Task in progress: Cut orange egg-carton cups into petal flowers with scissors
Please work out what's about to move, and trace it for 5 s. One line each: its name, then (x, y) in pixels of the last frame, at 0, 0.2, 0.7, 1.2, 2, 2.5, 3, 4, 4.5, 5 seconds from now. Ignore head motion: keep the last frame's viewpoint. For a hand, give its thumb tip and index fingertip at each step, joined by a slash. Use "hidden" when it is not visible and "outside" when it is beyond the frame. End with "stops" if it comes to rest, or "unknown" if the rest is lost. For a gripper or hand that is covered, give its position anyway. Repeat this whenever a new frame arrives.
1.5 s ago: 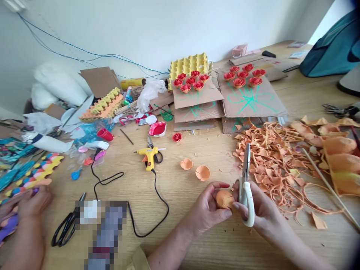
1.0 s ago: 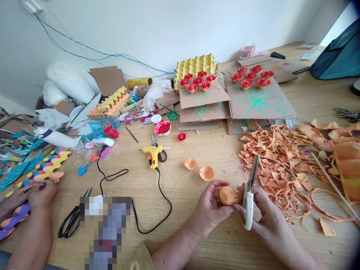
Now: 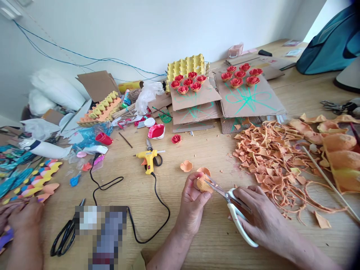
white-handled scissors: (231, 201) (231, 201) (231, 204) (233, 206) (233, 208) (233, 206) (241, 193) (241, 205) (250, 198) (235, 202)
orange egg-carton cup: (204, 184) (205, 185) (209, 188) (210, 190) (210, 186) (209, 187) (212, 189) (213, 197) (218, 202) (210, 190)
left hand: (211, 193)/(202, 177) (212, 195)/(203, 178) (219, 199)/(209, 181) (220, 201)/(210, 179) (217, 200)/(207, 177) (216, 198)/(206, 176) (216, 198)/(210, 180) (210, 196)/(212, 181) (218, 200)/(218, 194) (209, 189)/(203, 187)
right hand: (232, 211)/(234, 210) (231, 211)/(233, 208) (231, 218)/(233, 210) (232, 220)/(235, 213) (232, 219)/(241, 219) (232, 215)/(242, 220) (235, 205)/(235, 205) (244, 205)/(239, 228) (250, 199)/(243, 213) (236, 212)/(240, 214)

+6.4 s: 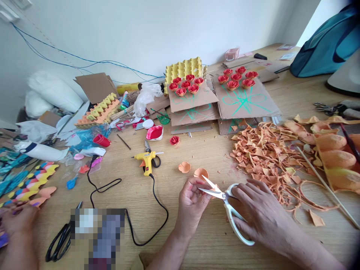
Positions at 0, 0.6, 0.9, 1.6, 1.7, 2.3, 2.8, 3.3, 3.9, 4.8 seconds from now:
white-handled scissors: (228, 201) (228, 205) (229, 207) (231, 208) (231, 208) (233, 210) (233, 209) (239, 197) (237, 192) (246, 189)
orange egg-carton cup: (211, 190) (214, 193) (214, 194) (210, 194) (210, 193) (207, 193) (205, 190) (215, 201) (223, 213) (224, 197)
left hand: (213, 192)/(205, 186) (214, 194)/(205, 184) (213, 195)/(204, 183) (213, 196)/(204, 179) (213, 198)/(204, 179) (212, 200)/(202, 175) (211, 198)/(202, 172) (214, 199)/(206, 175) (233, 221)/(222, 185) (231, 211)/(221, 183)
right hand: (230, 211)/(231, 203) (230, 219)/(232, 209) (229, 221)/(233, 214) (232, 222)/(234, 216) (232, 222)/(233, 216) (235, 223)/(238, 220) (235, 219)/(240, 222) (240, 206)/(243, 210) (230, 212)/(233, 206) (231, 206)/(234, 197)

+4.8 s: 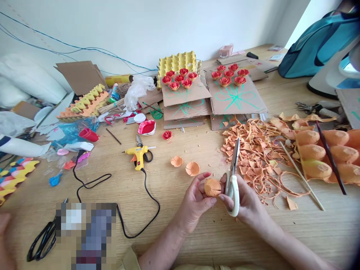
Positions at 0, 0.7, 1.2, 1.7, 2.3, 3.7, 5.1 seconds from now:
white-handled scissors: (233, 180) (216, 194) (216, 194) (216, 194) (217, 195) (219, 200) (219, 198)
orange egg-carton cup: (213, 187) (194, 179) (194, 179) (197, 182) (197, 182) (198, 184) (197, 180)
left hand: (219, 200)/(211, 176) (199, 185)/(191, 169) (201, 188)/(192, 171) (206, 190)/(197, 174) (206, 191)/(197, 174) (207, 195)/(197, 177) (202, 191)/(193, 173)
right hand: (219, 196)/(222, 188) (217, 207)/(219, 204) (217, 208)/(219, 201) (217, 211)/(217, 199) (216, 215)/(216, 199) (215, 224)/(217, 202) (219, 212)/(224, 207)

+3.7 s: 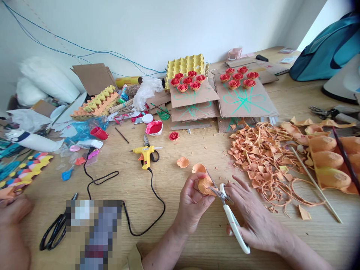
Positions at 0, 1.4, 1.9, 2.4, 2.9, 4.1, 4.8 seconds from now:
white-handled scissors: (226, 203) (226, 202) (235, 185) (239, 185) (240, 195) (232, 197) (225, 195)
orange egg-carton cup: (206, 186) (205, 181) (211, 185) (222, 200) (216, 201) (209, 188) (203, 182)
left hand: (215, 198)/(205, 179) (210, 193)/(201, 174) (216, 196)/(207, 176) (220, 199)/(218, 192) (215, 203)/(214, 178) (206, 186)/(203, 185) (200, 181)/(196, 178)
right hand: (222, 228)/(224, 206) (227, 216)/(231, 211) (227, 202)/(228, 197) (229, 203)/(227, 193) (241, 198)/(234, 211) (229, 205)/(236, 212) (227, 205)/(229, 204)

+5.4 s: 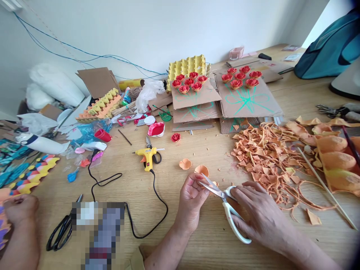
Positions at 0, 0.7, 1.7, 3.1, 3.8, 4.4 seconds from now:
white-handled scissors: (227, 200) (228, 202) (228, 205) (236, 194) (242, 186) (244, 188)
orange egg-carton cup: (209, 186) (215, 190) (212, 190) (212, 193) (223, 205) (221, 194)
left hand: (210, 188)/(203, 179) (215, 193)/(205, 180) (214, 194)/(202, 170) (211, 191)/(203, 167) (233, 219)/(223, 181) (228, 205)/(219, 180)
right hand: (228, 210)/(231, 206) (228, 218)/(231, 207) (230, 222)/(237, 216) (235, 202)/(243, 211) (231, 203)/(230, 193) (230, 203)/(232, 195)

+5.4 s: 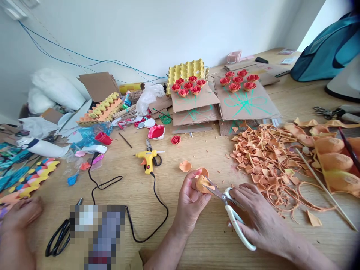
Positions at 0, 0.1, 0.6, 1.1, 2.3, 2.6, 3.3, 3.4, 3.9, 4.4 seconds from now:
white-handled scissors: (228, 202) (228, 203) (231, 210) (232, 211) (231, 207) (242, 194) (243, 199) (245, 193) (234, 199) (231, 198)
orange egg-carton cup: (204, 184) (205, 185) (208, 190) (208, 190) (205, 187) (214, 190) (223, 207) (224, 209) (210, 190) (208, 190)
left hand: (212, 194)/(202, 173) (214, 195)/(203, 174) (217, 201)/(205, 177) (217, 202)/(206, 177) (209, 195)/(200, 174) (219, 201)/(209, 178) (227, 206)/(221, 187) (228, 208)/(222, 187) (210, 190)/(208, 186) (210, 190)/(209, 188)
right hand: (229, 217)/(230, 210) (228, 218)/(230, 211) (228, 226)/(235, 222) (232, 232)/(238, 225) (229, 215)/(238, 222) (232, 208)/(235, 207) (232, 211)/(235, 208) (233, 207)/(236, 201) (234, 209)/(242, 210) (234, 207)/(235, 202)

